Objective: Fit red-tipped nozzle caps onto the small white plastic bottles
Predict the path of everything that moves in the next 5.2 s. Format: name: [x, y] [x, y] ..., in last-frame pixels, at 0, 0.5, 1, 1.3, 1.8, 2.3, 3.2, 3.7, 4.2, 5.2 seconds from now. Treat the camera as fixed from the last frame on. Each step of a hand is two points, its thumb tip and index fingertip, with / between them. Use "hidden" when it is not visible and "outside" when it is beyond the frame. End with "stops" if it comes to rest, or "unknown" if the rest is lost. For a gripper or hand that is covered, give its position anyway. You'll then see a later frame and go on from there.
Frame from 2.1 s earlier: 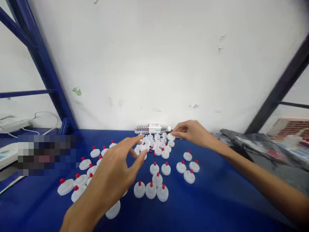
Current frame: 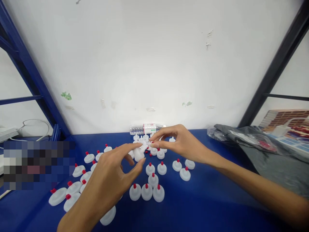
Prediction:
white plastic nozzle lid: [139, 153] [140, 155] [144, 157] [148, 154] [175, 149] stops
white plastic nozzle lid: [172, 140] [172, 140] [172, 140] [172, 140] [172, 141] [172, 141] [143, 150] [143, 151] stops
small red tip cap: [150, 142] [152, 148] [153, 152] [161, 150] [169, 147] [175, 145] stops
left hand: [144, 158]/[143, 145] [145, 158]/[148, 144] [149, 160]/[152, 146] [154, 165]/[150, 135] [146, 156]/[147, 138] [145, 156]/[149, 142] [146, 157]/[144, 141] [147, 157]/[144, 142] stops
right hand: [152, 145]/[149, 143] [154, 148]/[152, 149] [155, 154]/[152, 152] [158, 150]/[149, 156] [172, 146]/[174, 151] [172, 138]/[173, 139] [166, 139]/[165, 142] [166, 146]/[164, 146] [165, 145]/[162, 147] [172, 147]/[171, 145]

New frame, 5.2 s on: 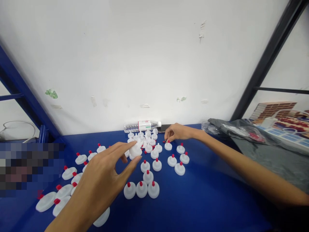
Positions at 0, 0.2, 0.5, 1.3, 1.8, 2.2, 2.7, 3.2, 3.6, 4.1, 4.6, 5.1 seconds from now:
white plastic nozzle lid: [135, 151] [135, 150] [135, 151] [135, 150] [139, 153] [159, 124] [171, 138] hidden hidden hidden hidden hidden
white plastic nozzle lid: [158, 148] [158, 148] [158, 148] [158, 148] [158, 148] [158, 148] [158, 148] [160, 148] [139, 149] [131, 147] [131, 149] [134, 150]
small red tip cap: [164, 142] [164, 142] [161, 141] [147, 133] [143, 141] [158, 120] [172, 133] hidden hidden hidden hidden hidden
small red tip cap: hidden hidden hidden hidden hidden hidden hidden hidden hidden hidden [153, 139] [139, 142]
left hand: [140, 156]/[137, 141] [140, 156]/[137, 142] [139, 156]/[136, 143] [140, 155]/[137, 142] [142, 158]/[143, 144] [136, 151]/[132, 132] [130, 146]/[125, 125] [133, 148]/[130, 132] [140, 157]/[140, 141] [132, 152]/[128, 142] [134, 153]/[131, 141] [140, 156]/[136, 143]
right hand: [167, 143]/[166, 141] [170, 143]/[169, 141] [174, 142]/[169, 141] [147, 140]/[146, 135] [141, 149]/[139, 143] [160, 122]/[158, 119] [170, 137]/[168, 134] [156, 143]/[157, 145] [144, 138]/[142, 144] [162, 145]/[159, 144] [157, 139]/[152, 142] [142, 145]/[138, 145]

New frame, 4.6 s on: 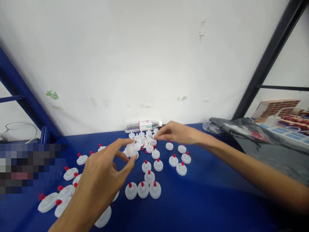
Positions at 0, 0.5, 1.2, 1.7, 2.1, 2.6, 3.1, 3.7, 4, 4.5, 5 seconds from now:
white plastic nozzle lid: [132, 150] [136, 150] [163, 142] [163, 147] stops
white plastic nozzle lid: [155, 154] [155, 154] [155, 154] [155, 154] [155, 154] [138, 155] [129, 149] [132, 152] [133, 153] [135, 153] [149, 144]
small red tip cap: [154, 139] [140, 142] [161, 137] [163, 141] hidden hidden hidden hidden hidden hidden hidden
small red tip cap: hidden hidden hidden hidden hidden hidden hidden hidden [141, 146] [139, 148] [150, 138]
left hand: [136, 153]/[133, 142] [141, 157]/[138, 143] [134, 147]/[130, 130] [134, 148]/[132, 135] [135, 148]/[133, 138] [144, 158]/[144, 144] [136, 150]/[132, 137] [136, 154]/[133, 140] [136, 155]/[135, 142] [138, 155]/[137, 142] [140, 151]/[135, 133]
right hand: [159, 139]/[154, 142] [144, 146]/[139, 146] [162, 141]/[161, 141] [164, 146]/[164, 145] [156, 150]/[156, 147] [145, 149]/[140, 150] [158, 149]/[155, 149] [155, 142]/[150, 142] [146, 148]/[141, 148] [143, 149]/[136, 149] [152, 137]/[149, 144]

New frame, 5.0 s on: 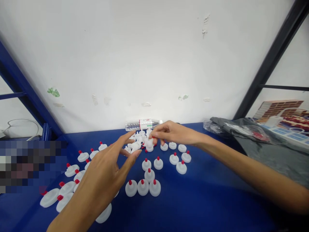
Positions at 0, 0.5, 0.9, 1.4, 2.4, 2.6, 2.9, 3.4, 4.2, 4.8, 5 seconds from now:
white plastic nozzle lid: [149, 142] [168, 154] stops
white plastic nozzle lid: hidden hidden hidden [134, 145] [134, 147] [133, 146] [134, 147] [134, 148] [141, 155] [142, 154] [145, 151]
small red tip cap: [150, 137] [161, 144] [170, 150] stops
left hand: [140, 150]/[135, 131] [138, 150]/[138, 136] [138, 150]/[139, 140] [137, 150]/[139, 140] [139, 151]/[136, 138] [138, 150]/[136, 136] [138, 151]/[136, 137] [138, 153]/[137, 138] [139, 160]/[147, 148] [146, 158]/[147, 141] [147, 158]/[142, 132]
right hand: [152, 135]/[149, 142] [169, 148]/[168, 154] [165, 131]/[165, 135] [158, 134]/[155, 134] [152, 138]/[149, 139] [164, 145]/[161, 149] [170, 146]/[165, 151] [164, 147]/[166, 150] [152, 154]/[153, 155] [152, 155]/[144, 156] [154, 150]/[147, 152]

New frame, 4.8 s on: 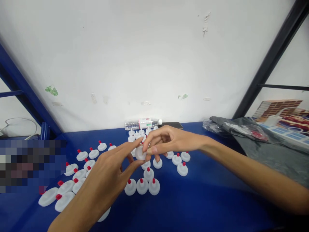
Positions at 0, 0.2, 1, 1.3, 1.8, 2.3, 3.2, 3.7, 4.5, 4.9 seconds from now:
white plastic nozzle lid: [141, 153] [143, 149] [163, 151] [159, 147] stops
white plastic nozzle lid: [148, 147] [148, 147] [148, 147] [147, 147] [130, 150] [131, 146] [131, 146] [135, 142] [164, 153] [164, 153]
white plastic nozzle lid: hidden hidden hidden hidden hidden hidden hidden hidden [149, 140] [138, 139]
small red tip cap: [147, 153] hidden hidden hidden [160, 142] stops
small red tip cap: hidden hidden hidden hidden hidden hidden [134, 136] [137, 136] [164, 148] [164, 148]
left hand: [145, 157]/[146, 140] [146, 157]/[141, 131] [135, 148]/[137, 137] [134, 148]/[137, 137] [139, 151]/[138, 140] [136, 148]/[135, 140] [135, 148]/[132, 134] [138, 147]/[129, 126] [133, 145]/[131, 131] [137, 149]/[131, 131]
right hand: [151, 154]/[143, 155] [153, 149]/[146, 151] [162, 147]/[162, 147] [148, 144]/[149, 142] [135, 142]/[135, 145] [152, 145]/[150, 145] [138, 140]/[133, 137] [140, 142]/[138, 140] [148, 136]/[148, 136] [141, 136]/[140, 137]

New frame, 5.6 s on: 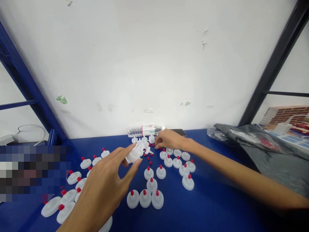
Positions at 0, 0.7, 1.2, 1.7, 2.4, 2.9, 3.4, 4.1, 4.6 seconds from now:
white plastic nozzle lid: [135, 153] [133, 156] [135, 157] [133, 157] [148, 143] [169, 147] [169, 147] hidden hidden
white plastic nozzle lid: hidden [158, 142] [158, 142] [158, 142] [158, 142] [158, 142] [158, 142] [136, 156] [134, 154]
small red tip cap: hidden [151, 134] [136, 144] [135, 146] [147, 133] [168, 142] hidden hidden hidden
left hand: [138, 159]/[135, 144] [138, 159]/[137, 145] [141, 160]/[140, 148] [141, 161]/[141, 153] [142, 158]/[128, 129] [134, 152]/[130, 131] [137, 156]/[134, 133] [142, 159]/[140, 146] [138, 156]/[137, 146]
right hand: [157, 149]/[157, 148] [153, 139]/[150, 135] [134, 152]/[133, 147] [134, 153]/[132, 149] [148, 139]/[146, 136] [167, 145]/[167, 143] [162, 138]/[162, 137] [138, 151]/[136, 149] [159, 150]/[160, 150]

